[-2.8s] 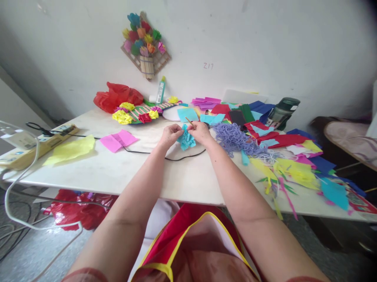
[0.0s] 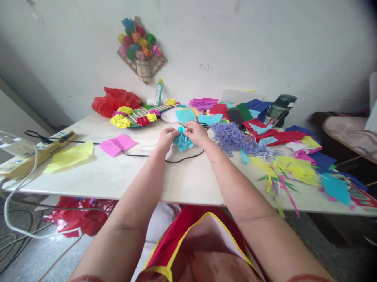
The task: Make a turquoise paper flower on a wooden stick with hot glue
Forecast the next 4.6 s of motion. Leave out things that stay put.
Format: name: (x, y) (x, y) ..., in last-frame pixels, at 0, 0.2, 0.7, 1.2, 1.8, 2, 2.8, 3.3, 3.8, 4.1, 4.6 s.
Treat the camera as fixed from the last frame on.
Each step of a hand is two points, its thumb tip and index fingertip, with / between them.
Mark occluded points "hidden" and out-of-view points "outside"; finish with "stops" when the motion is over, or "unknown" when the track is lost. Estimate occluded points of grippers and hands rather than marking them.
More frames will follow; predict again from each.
left hand: (179, 133)/(176, 135) (179, 132)/(176, 134) (180, 133)/(178, 134) (178, 132)/(176, 134) (179, 132)/(176, 134) (179, 132)/(178, 134) (179, 134)/(177, 135) (181, 132)/(178, 135) (180, 130)/(178, 127) (184, 132)/(180, 131) (183, 133)/(182, 130)

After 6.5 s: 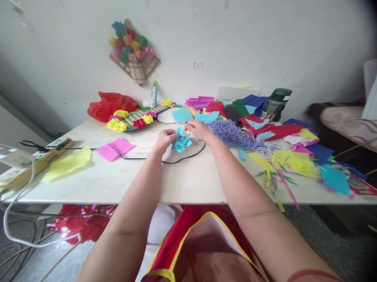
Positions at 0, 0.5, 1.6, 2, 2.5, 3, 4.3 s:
thin wooden stick: (187, 125) hidden (213, 135) stops
right hand: (184, 124)/(185, 131) (181, 130)/(181, 135) (181, 133)/(177, 131) (183, 133)/(176, 130) (184, 133)/(177, 130) (184, 132)/(177, 129) (181, 131)/(178, 132)

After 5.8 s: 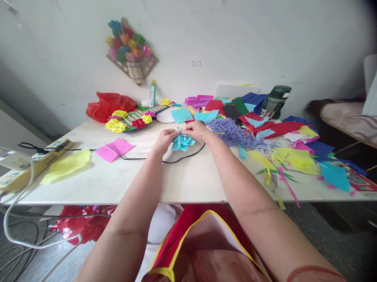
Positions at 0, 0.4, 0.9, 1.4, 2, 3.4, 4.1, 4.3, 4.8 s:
left hand: (183, 132)/(177, 138) (183, 131)/(176, 138) (185, 133)/(177, 139) (184, 133)/(177, 139) (185, 132)/(178, 139) (183, 137)/(179, 130) (184, 139)/(181, 133) (183, 141)/(181, 134) (182, 142)/(183, 133)

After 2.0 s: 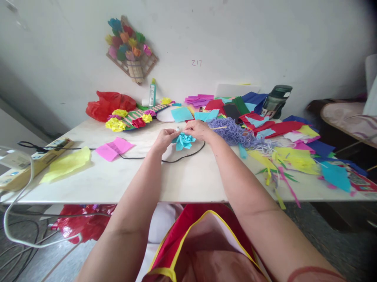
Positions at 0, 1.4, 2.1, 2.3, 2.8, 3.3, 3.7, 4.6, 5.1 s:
left hand: (185, 132)/(178, 138) (183, 137)/(179, 129) (184, 138)/(181, 132) (184, 140)/(181, 133) (182, 142)/(183, 133) (181, 140)/(180, 130) (180, 139)/(179, 130) (178, 132)/(177, 133) (182, 130)/(176, 135)

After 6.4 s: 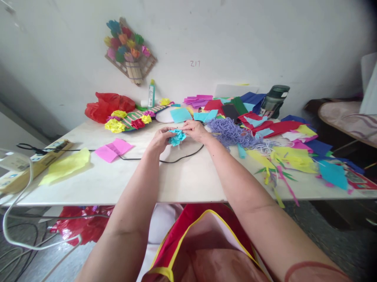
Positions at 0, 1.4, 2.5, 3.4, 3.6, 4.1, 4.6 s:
left hand: (177, 134)/(175, 130) (178, 135)/(176, 129) (175, 130)/(173, 126) (170, 130)/(171, 129) (168, 128)/(171, 128) (172, 131)/(172, 127) (176, 134)/(173, 126)

